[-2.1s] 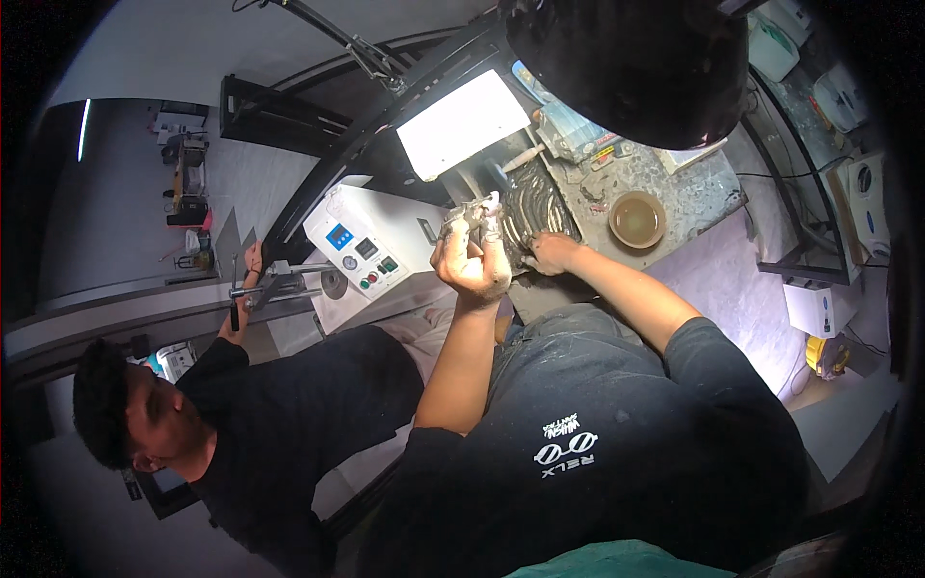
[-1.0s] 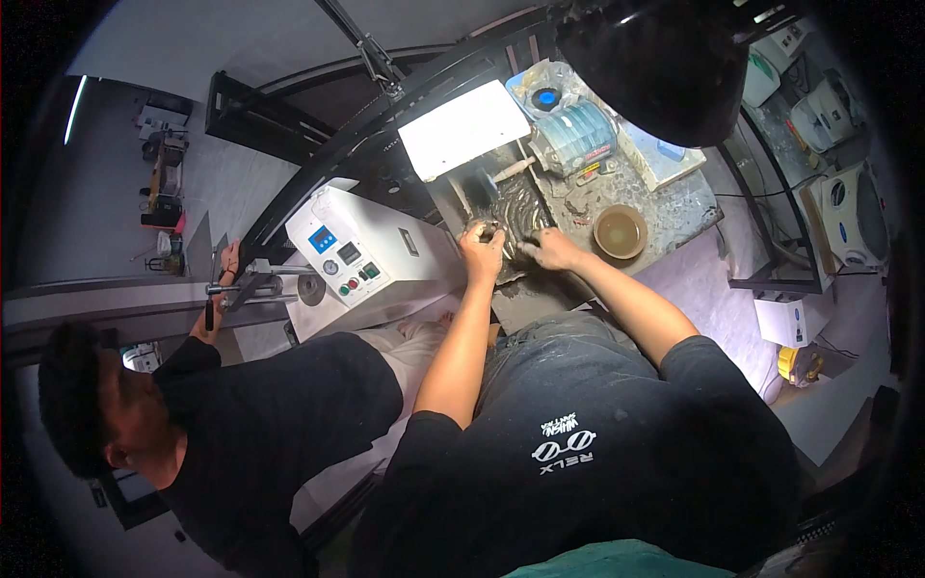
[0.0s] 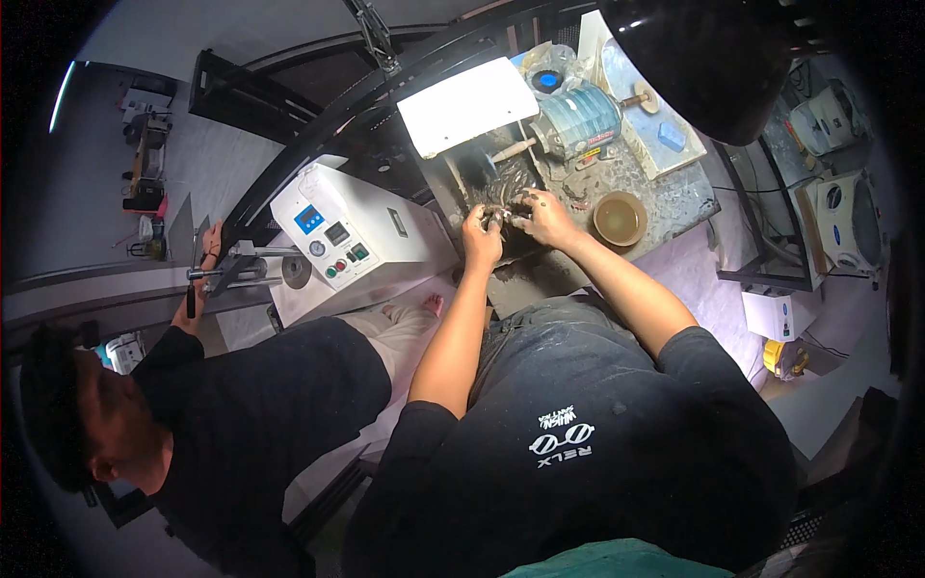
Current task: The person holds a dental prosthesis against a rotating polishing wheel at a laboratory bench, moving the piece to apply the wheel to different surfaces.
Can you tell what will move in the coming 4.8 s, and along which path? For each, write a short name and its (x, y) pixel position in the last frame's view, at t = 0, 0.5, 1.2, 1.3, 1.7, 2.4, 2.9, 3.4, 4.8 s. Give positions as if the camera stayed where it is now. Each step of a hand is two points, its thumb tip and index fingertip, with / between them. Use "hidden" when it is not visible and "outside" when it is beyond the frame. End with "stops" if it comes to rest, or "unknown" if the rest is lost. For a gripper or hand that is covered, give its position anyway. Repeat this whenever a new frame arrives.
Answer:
dental prosthesis: (497, 215) (476, 215) (482, 209) (488, 208) (495, 195) (497, 195) (498, 197) (497, 195) (504, 198)
left hand: (497, 216)/(498, 206) (476, 215)/(475, 206) (479, 210)/(482, 202) (486, 207)/(488, 200) (492, 197)/(492, 194) (488, 193)/(477, 193) (490, 196)/(485, 193) stops
right hand: (516, 216)/(520, 198) (505, 225)/(509, 182) (515, 214)/(511, 201) (515, 204)/(510, 186) (511, 189)/(515, 188) stops

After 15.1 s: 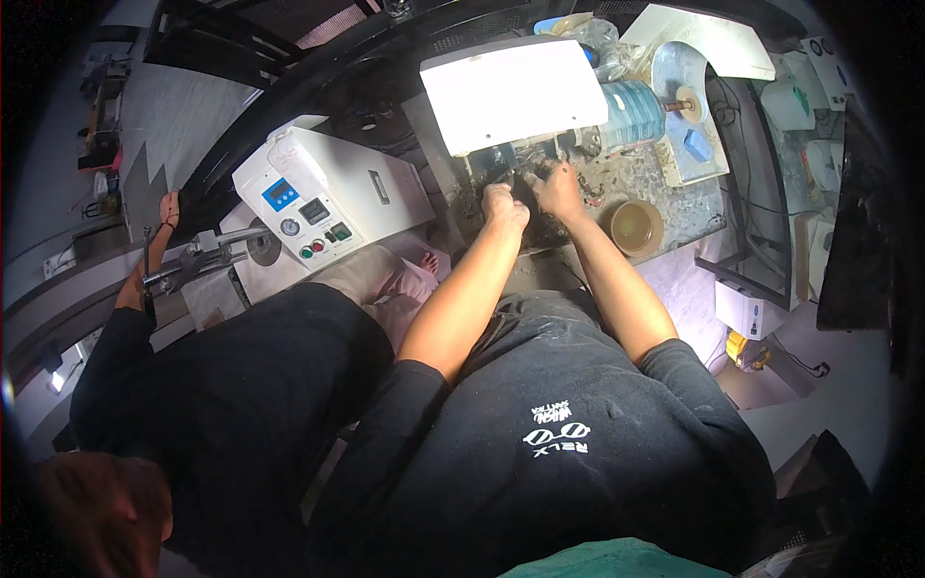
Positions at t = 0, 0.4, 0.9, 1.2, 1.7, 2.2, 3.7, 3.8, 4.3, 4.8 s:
dental prosthesis: (516, 179) (515, 178) (502, 172) (504, 172) (499, 169) (501, 172) (504, 175) (504, 175) (513, 176) (486, 180)
left hand: (505, 179)/(501, 178) (503, 177)/(500, 176) (496, 176)/(491, 166) (493, 175)/(492, 164) (492, 173)/(494, 169) (495, 176)/(496, 168) (497, 178)/(498, 166) (499, 179)/(499, 168) (502, 180)/(490, 176) (482, 184)/(484, 169)

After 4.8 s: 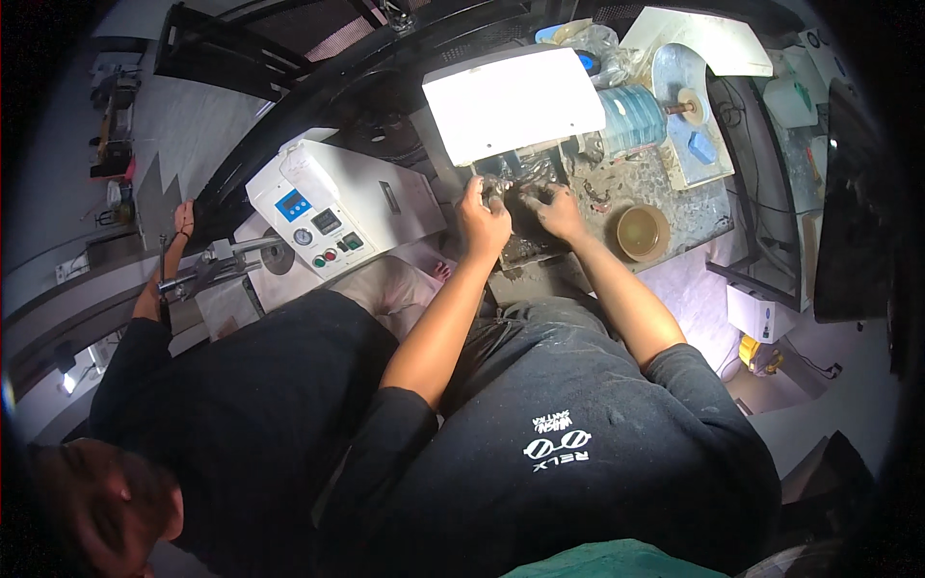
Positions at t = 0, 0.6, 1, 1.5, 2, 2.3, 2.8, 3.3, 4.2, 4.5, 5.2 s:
dental prosthesis: (494, 189) (500, 178) (560, 155) (621, 136) (579, 154) (527, 196) (526, 211) (553, 223) (609, 207) (622, 211) (666, 211)
left hand: (491, 193)/(493, 178) (501, 180)/(505, 171) (557, 156)/(565, 150) (625, 128)/(630, 132) (580, 151)/(590, 151) (526, 199)/(528, 189) (527, 214)/(527, 202) (534, 223)/(535, 216) (559, 249)/(536, 229) (557, 263)/(535, 247) (458, 250)/(475, 222)
right hand: (526, 196)/(529, 185) (526, 243)/(529, 212) (525, 265)/(533, 226) (532, 272)/(542, 228) (530, 285)/(536, 239) (539, 289)/(543, 241) (553, 276)/(551, 249) (566, 232)/(561, 216) (609, 212)/(604, 197) (619, 217)/(612, 205) (661, 220)/(654, 210)

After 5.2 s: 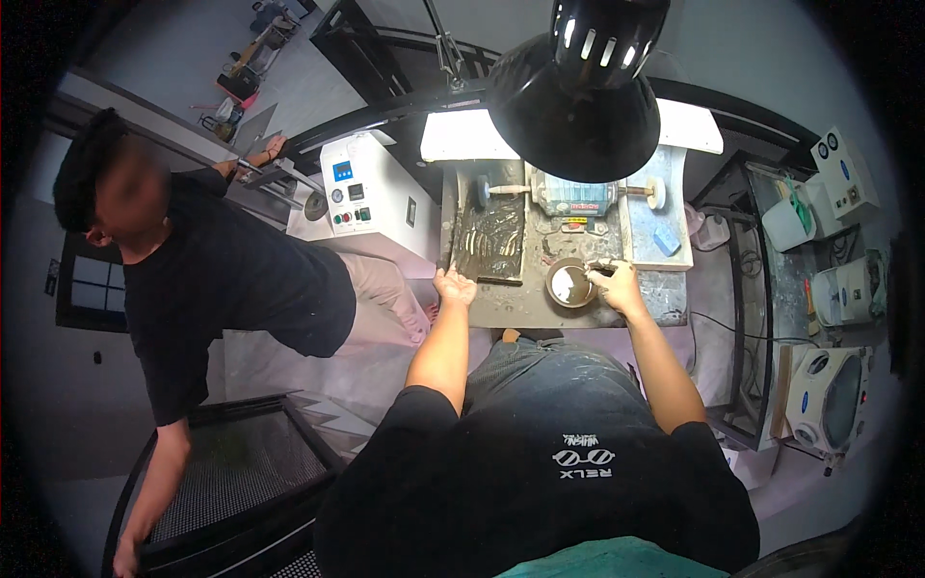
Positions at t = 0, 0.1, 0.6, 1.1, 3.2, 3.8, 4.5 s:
dental prosthesis: (601, 266) (612, 274) (623, 277) (645, 305) (547, 255) (545, 243) (549, 260)
left hand: (442, 258)/(464, 244) (447, 262)/(468, 249) (444, 237)/(459, 230) (484, 212)/(494, 211) (488, 210)/(504, 209) (507, 229)/(510, 216) (526, 231)/(529, 207)
right hand: (593, 270)/(592, 263) (597, 274)/(596, 267) (615, 276)/(614, 270) (636, 302)/(635, 296) (547, 254)/(556, 253) (542, 249)/(550, 250) (544, 265)/(549, 252)

